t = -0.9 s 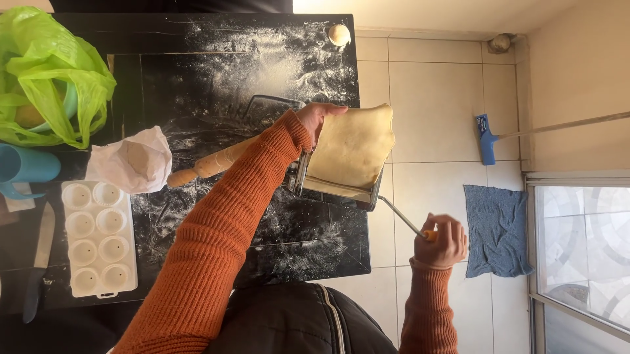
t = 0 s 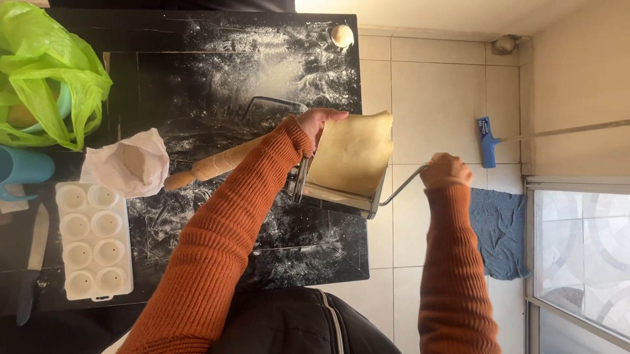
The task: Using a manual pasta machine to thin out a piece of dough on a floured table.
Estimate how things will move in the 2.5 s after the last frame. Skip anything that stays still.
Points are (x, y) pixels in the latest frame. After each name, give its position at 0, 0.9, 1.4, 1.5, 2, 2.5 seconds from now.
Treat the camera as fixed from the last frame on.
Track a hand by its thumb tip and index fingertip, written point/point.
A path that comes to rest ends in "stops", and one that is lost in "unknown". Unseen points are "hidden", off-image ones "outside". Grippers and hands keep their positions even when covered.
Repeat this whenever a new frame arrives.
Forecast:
metal pasta machine crank with orange grip: (411, 179) (381, 212) (382, 238) (386, 242) (398, 240) (413, 225)
right hand: (433, 168)/(433, 174) (379, 219)/(386, 228) (381, 251)/(391, 258) (388, 254)/(397, 263) (408, 250)/(412, 262) (441, 226)/(438, 243)

